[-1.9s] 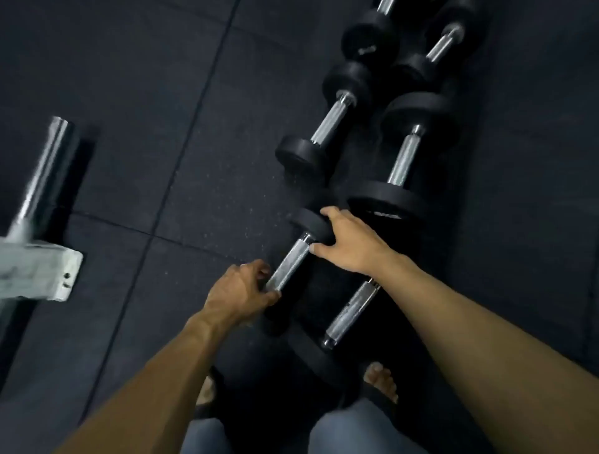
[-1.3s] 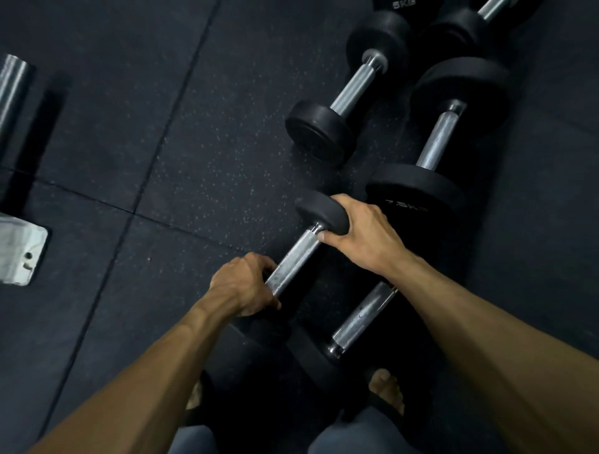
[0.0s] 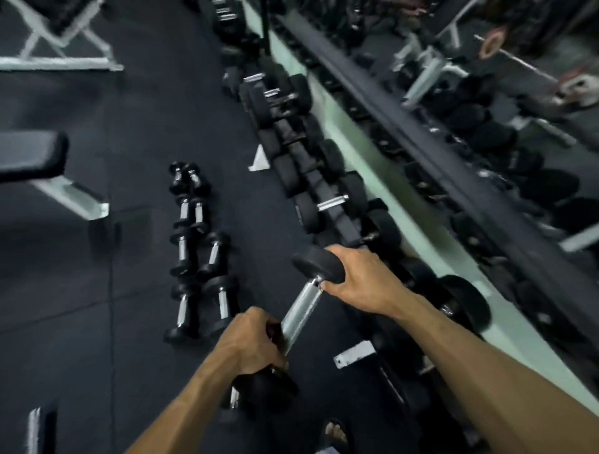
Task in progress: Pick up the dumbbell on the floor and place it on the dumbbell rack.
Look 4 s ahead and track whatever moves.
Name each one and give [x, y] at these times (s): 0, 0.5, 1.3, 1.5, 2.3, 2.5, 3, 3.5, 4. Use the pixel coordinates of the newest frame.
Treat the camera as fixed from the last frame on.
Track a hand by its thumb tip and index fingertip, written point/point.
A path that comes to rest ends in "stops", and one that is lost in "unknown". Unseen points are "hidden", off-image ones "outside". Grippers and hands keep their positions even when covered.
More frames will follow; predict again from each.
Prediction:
black dumbbell with chrome handle: [299, 315] [562, 340] outside outside outside stops
large black dumbbell with chrome handle: [233, 395] [233, 395] [233, 395] [233, 395] [233, 395] [233, 395] [233, 395] [233, 395] [239, 379]
left hand: [286, 365]/[272, 350] [531, 383]/[513, 356] outside outside outside/[577, 349] [510, 384]/[477, 361] [271, 397]/[255, 377] [236, 368]/[230, 363] [242, 395]/[236, 386]
right hand: [318, 284]/[320, 261] [597, 314]/[590, 286] outside outside outside [520, 316]/[505, 267] [276, 323]/[264, 286] [239, 331]/[232, 315] [239, 367]/[236, 349]

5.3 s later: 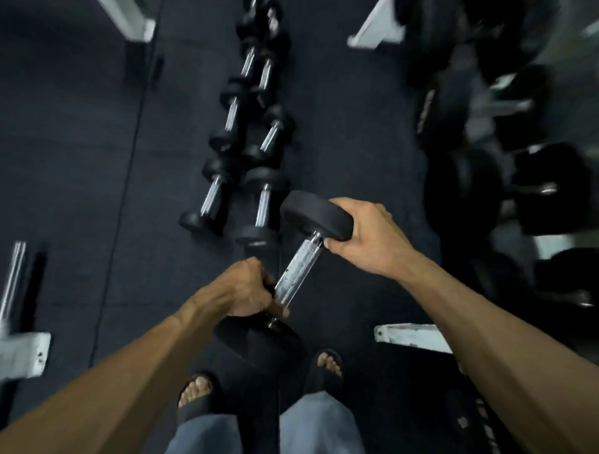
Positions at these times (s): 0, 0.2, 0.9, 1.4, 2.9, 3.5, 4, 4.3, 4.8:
large black dumbbell with chrome handle: [296, 274] [410, 213] hidden outside hidden hidden hidden hidden hidden
left hand: [289, 314]/[266, 308] [387, 281]/[349, 262] unknown
right hand: [327, 242]/[320, 217] [513, 157]/[508, 92] unknown

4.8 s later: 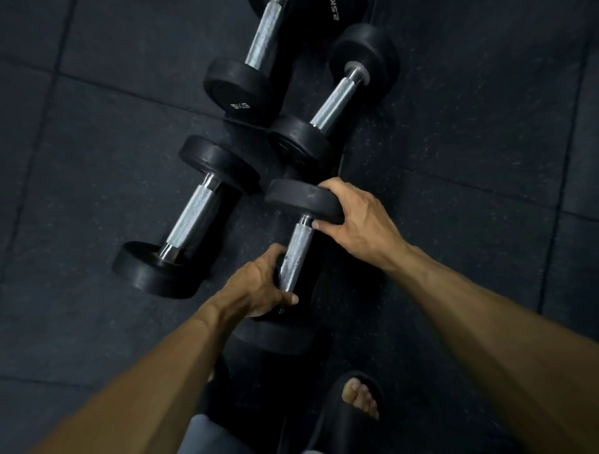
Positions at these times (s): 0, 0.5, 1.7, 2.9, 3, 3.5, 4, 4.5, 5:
black 7.5 kg dumbbell: [295, 259] [306, 271] hidden hidden hidden hidden hidden hidden hidden
left hand: [301, 302]/[290, 257] [300, 315]/[296, 266] unknown
right hand: [311, 226]/[316, 194] [333, 237]/[341, 201] unknown

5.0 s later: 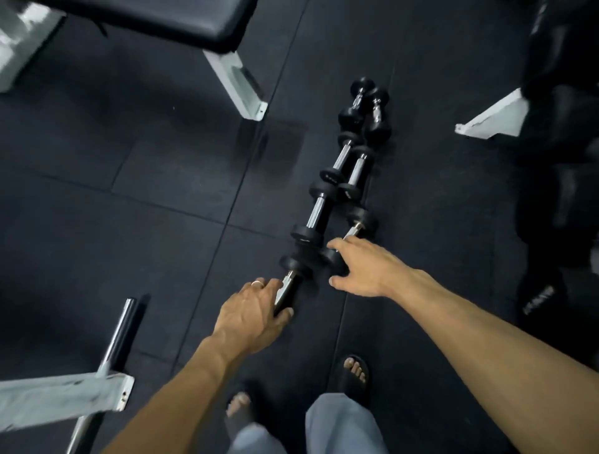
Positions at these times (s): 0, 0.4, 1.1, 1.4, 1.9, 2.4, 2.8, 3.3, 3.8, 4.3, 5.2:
black 5 kg dumbbell: [285, 290] [285, 290] [283, 288] [286, 289] [314, 260] [450, 235] outside hidden hidden hidden hidden
left hand: [293, 302]/[282, 284] [273, 291]/[266, 281] [281, 306]/[282, 283] [283, 307]/[284, 285] [310, 283]/[310, 250] [412, 285]/[419, 220] outside outside outside unknown
right hand: [330, 277]/[328, 239] [292, 271]/[295, 249] [293, 276]/[294, 261] [297, 279]/[299, 263] [333, 243]/[331, 223] [490, 209]/[488, 166] outside unknown

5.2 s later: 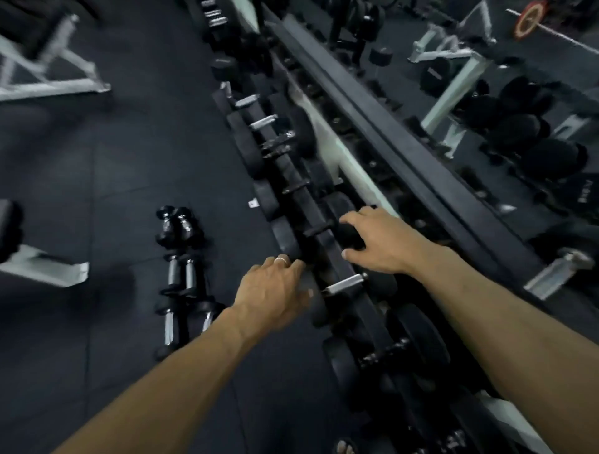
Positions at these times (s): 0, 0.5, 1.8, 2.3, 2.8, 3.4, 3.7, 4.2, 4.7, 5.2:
black 5 kg dumbbell: [208, 320] hidden [208, 328] [210, 331] [192, 292] [209, 191] [311, 178] [461, 188] [467, 186] [469, 182]
left hand: [315, 285]/[302, 261] [161, 314]/[157, 302] [208, 343]/[205, 331] [209, 348]/[209, 336] [189, 312]/[192, 294] [198, 224]/[209, 198] [298, 215]/[306, 187] [444, 219]/[446, 194] [451, 214]/[451, 196] [459, 198]/[451, 192]
right hand: [339, 252]/[340, 217] [186, 276]/[186, 247] [212, 319]/[206, 303] [217, 317]/[211, 305] [203, 277]/[196, 262] [231, 176]/[225, 146] [335, 163]/[331, 130] [491, 174]/[489, 144] [493, 177]/[490, 148] [484, 173]/[488, 147]

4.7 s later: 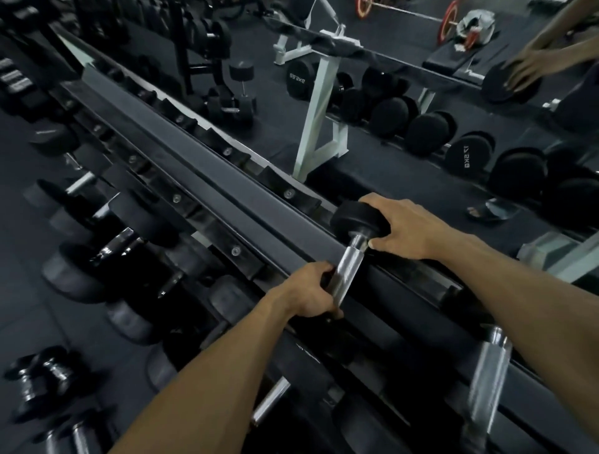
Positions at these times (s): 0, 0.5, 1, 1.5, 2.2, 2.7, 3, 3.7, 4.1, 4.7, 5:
black 5 kg dumbbell: [344, 273] [343, 275] [327, 279] hidden hidden hidden hidden hidden hidden hidden hidden
left hand: [342, 315]/[337, 275] [341, 297]/[331, 281] [181, 336]/[175, 318] outside outside outside outside outside outside outside outside
right hand: [372, 243]/[354, 207] [359, 243]/[351, 204] [198, 269]/[192, 228] outside outside outside outside outside outside outside outside

